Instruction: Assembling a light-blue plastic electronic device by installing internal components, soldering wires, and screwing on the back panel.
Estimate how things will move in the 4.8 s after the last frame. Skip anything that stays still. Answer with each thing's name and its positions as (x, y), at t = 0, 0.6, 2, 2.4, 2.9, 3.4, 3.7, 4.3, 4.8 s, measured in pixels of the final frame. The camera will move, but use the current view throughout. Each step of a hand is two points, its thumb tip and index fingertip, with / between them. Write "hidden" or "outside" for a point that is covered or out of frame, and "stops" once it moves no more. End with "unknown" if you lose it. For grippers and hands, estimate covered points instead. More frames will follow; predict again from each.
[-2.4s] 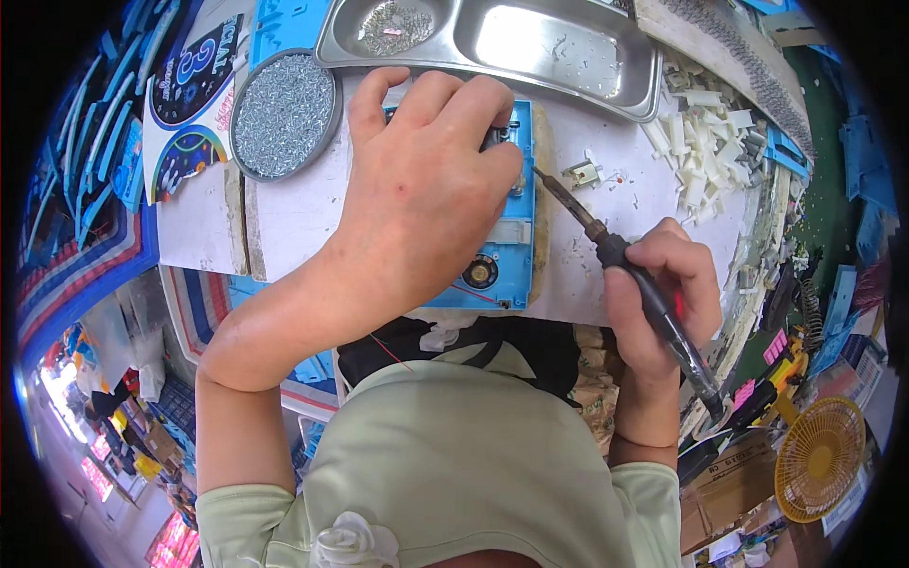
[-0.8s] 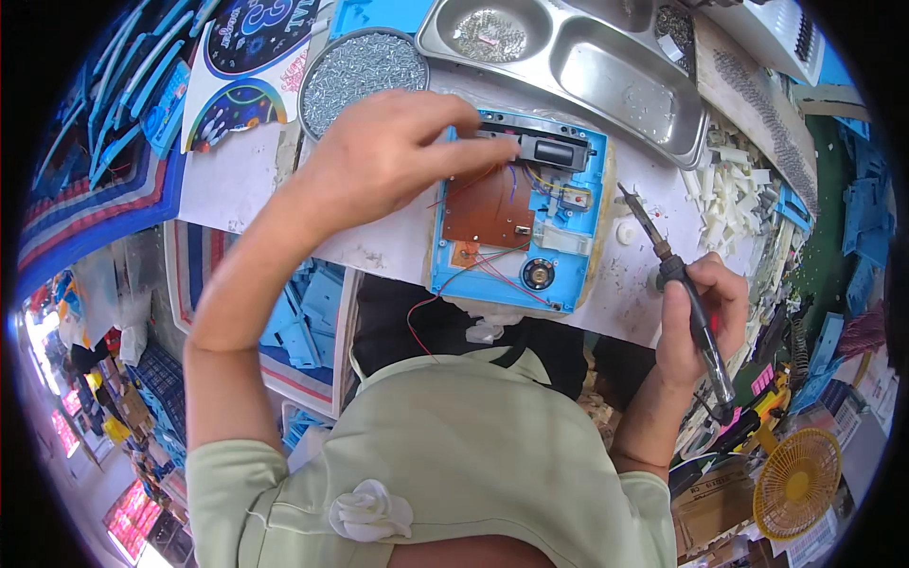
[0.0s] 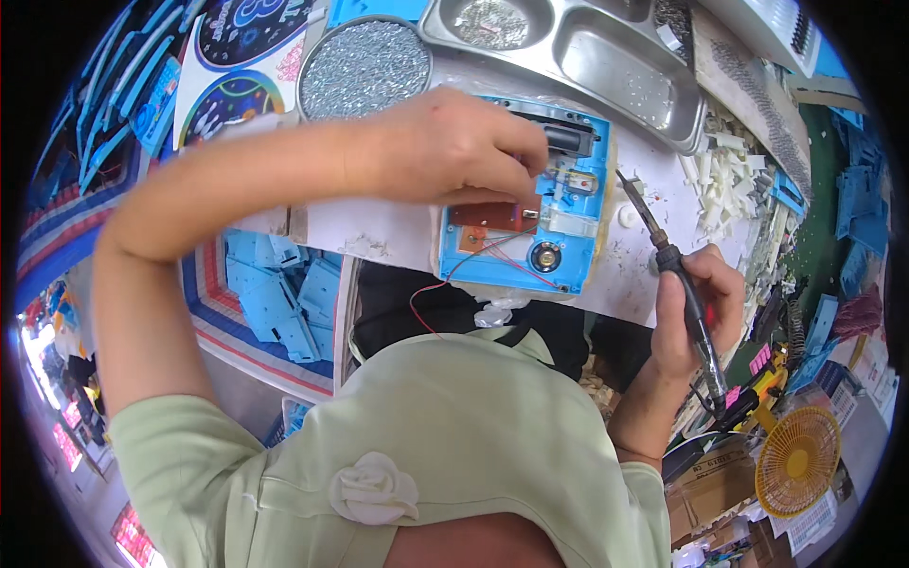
soldering iron: (679, 280) (611, 153) (620, 260) (617, 258) (626, 259) (623, 253) (621, 251) (624, 245) (635, 257)
left hand: (497, 194)/(510, 186) (540, 159)/(539, 142) (522, 159)/(509, 154) (523, 155)/(510, 153) stops
right hand: (660, 270)/(692, 253) (565, 157)/(596, 100) (594, 249)/(618, 227) (591, 252)/(601, 232) (602, 254)/(619, 229) (599, 247)/(613, 221) (598, 246)/(609, 219) (601, 239)/(613, 211) (611, 251)/(633, 227)

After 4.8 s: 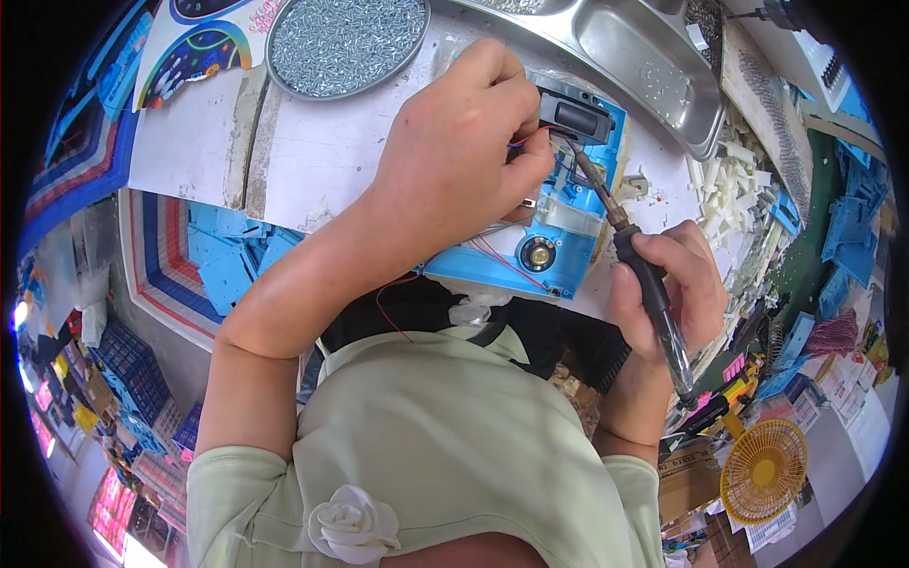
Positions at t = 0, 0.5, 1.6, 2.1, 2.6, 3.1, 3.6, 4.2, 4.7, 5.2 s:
soldering iron: (642, 267) (649, 267) (651, 238) (649, 330) (641, 321) (641, 323) (664, 333) (667, 332) (644, 329) (640, 327)
left hand: (531, 134)/(514, 130) (533, 137)/(516, 131) (554, 205)/(569, 193) (520, 228)/(539, 220) (520, 227)/(528, 219) (519, 226)/(532, 217) (518, 230)/(535, 219) (525, 233)/(537, 229) (522, 235)/(531, 229) (523, 234)/(522, 227)
right hand: (614, 255)/(644, 234) (622, 257)/(653, 236) (593, 226)/(645, 184) (628, 327)/(635, 306) (617, 319)/(625, 297) (619, 321)/(629, 300) (649, 333)/(660, 313) (651, 331)/(662, 310) (619, 326)/(627, 304) (616, 323)/(625, 302)

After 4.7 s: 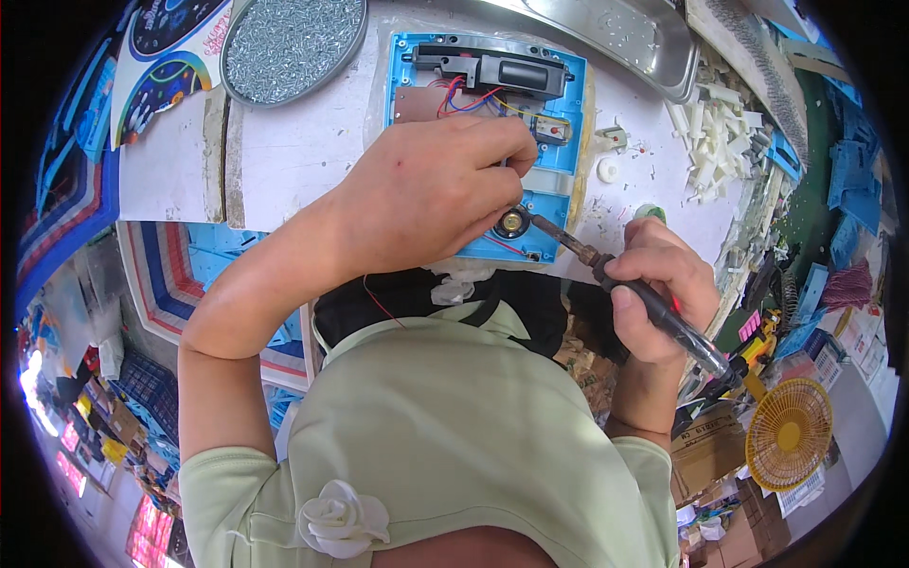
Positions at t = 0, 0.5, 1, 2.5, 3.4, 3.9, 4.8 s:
soldering iron: (633, 288) (628, 286) (707, 326) (790, 368) (777, 379) (656, 313) (630, 308)
left hand: (495, 205)/(501, 196) (495, 203)/(491, 195) (499, 199)/(492, 193) (463, 203)/(503, 188) (484, 199)/(499, 191) stops
right hand: (611, 289)/(616, 264) (607, 286)/(612, 262) (699, 335)/(715, 304) (541, 238)/(550, 220) (783, 415)/(779, 394) (674, 342)/(675, 315) (624, 315)/(638, 292)

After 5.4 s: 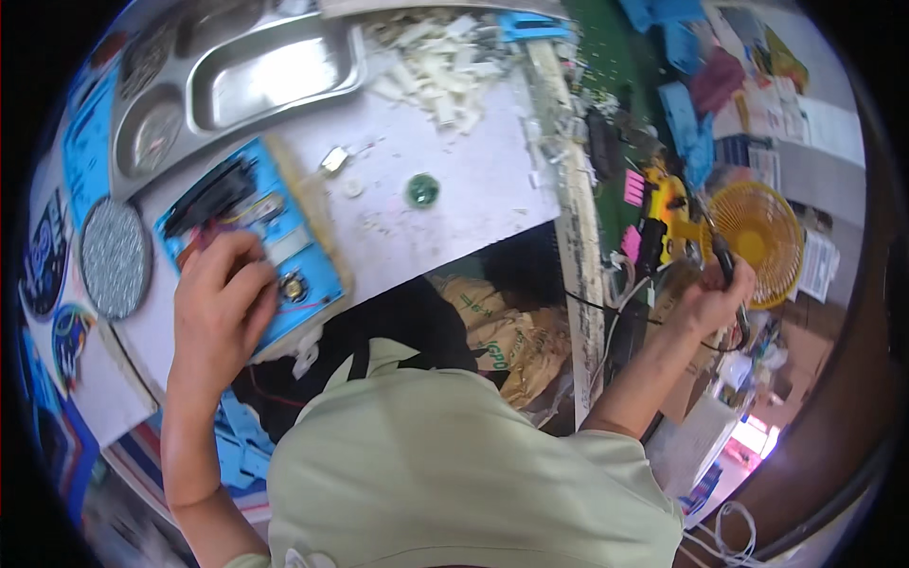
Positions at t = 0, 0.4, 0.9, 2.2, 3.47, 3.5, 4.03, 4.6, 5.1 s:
soldering iron: (721, 258) (699, 221) (638, 169) stops
light-blue plastic back panel: hidden hidden hidden hidden (663, 0) (663, 0) outside (175, 166) (254, 236)
left hand: (269, 288)/(267, 274) (266, 294)/(262, 276) (264, 295)/(268, 266) (277, 248)/(273, 214) (252, 231)/(234, 195) (255, 230)/(237, 192) (264, 232)/(263, 198) (118, 229)/(134, 181) (231, 283)/(178, 231)
right hand: (742, 262)/(737, 267) (690, 188)/(688, 184) (365, 230)/(364, 218) (304, 196)/(321, 186) (611, 25)/(621, 24) (610, 25)/(619, 24) (664, 12)/(666, 8) (288, 115)/(290, 13) (328, 254)/(312, 204)

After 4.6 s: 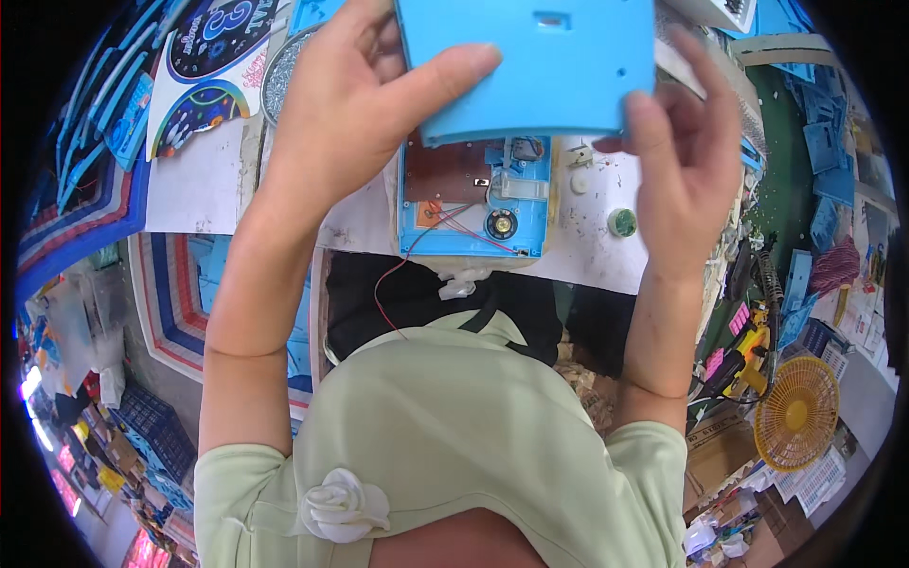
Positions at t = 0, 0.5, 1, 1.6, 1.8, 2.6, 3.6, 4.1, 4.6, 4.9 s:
light-blue plastic back panel: (528, 60) (484, 160) (476, 168) (474, 164) stops
left hand: (499, 53)/(497, 35) (442, 181)/(424, 104) (422, 190)/(399, 125) (310, 97)/(301, 93) (320, 87)/(309, 92) (426, 109)/(400, 105) (338, 99)/(319, 98) (331, 88)/(315, 92) (329, 86)/(316, 88) (509, 222)/(501, 207)
right hand: (634, 109)/(662, 44) (532, 217)/(546, 171) (527, 217)/(527, 163) (555, 200)/(543, 175) (374, 72)/(380, 59) (483, 49)/(493, 41) (549, 83)/(556, 74) (524, 183)/(528, 156) (528, 183)/(530, 152) (562, 180)/(568, 144)

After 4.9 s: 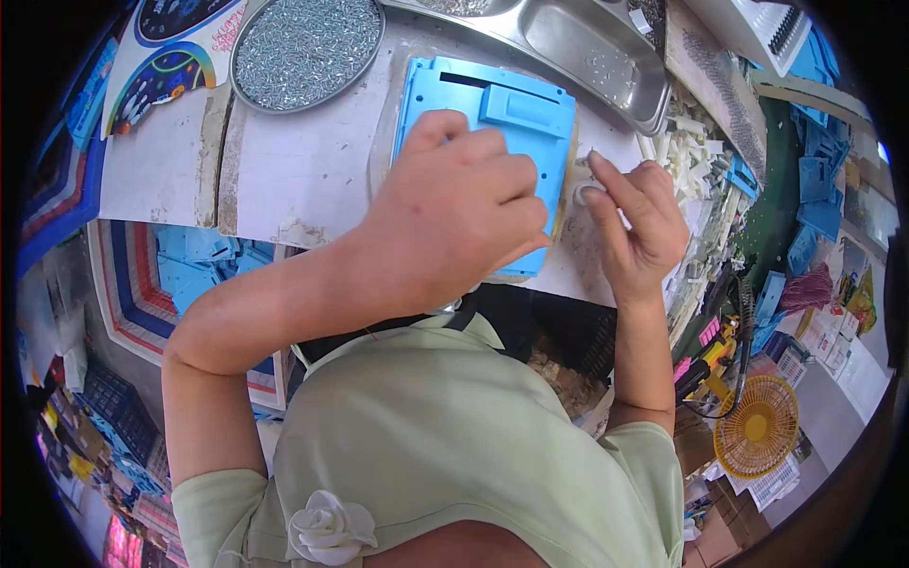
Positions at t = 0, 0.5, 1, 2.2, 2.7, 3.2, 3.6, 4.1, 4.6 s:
gray electric screwdriver: hidden hidden hidden hidden (731, 464) (669, 448) (688, 414) (753, 248) outside
left hand: (512, 237)/(508, 223) (388, 111)/(379, 79) (311, 41)/(301, 39) (322, 43)/(315, 33) (311, 17)/(298, 15) (487, 219)/(494, 207) (484, 217)/(493, 203) (486, 224)/(492, 210) (484, 233)/(480, 224)
right hand: (572, 196)/(589, 161) (724, 143)/(748, 117) unknown

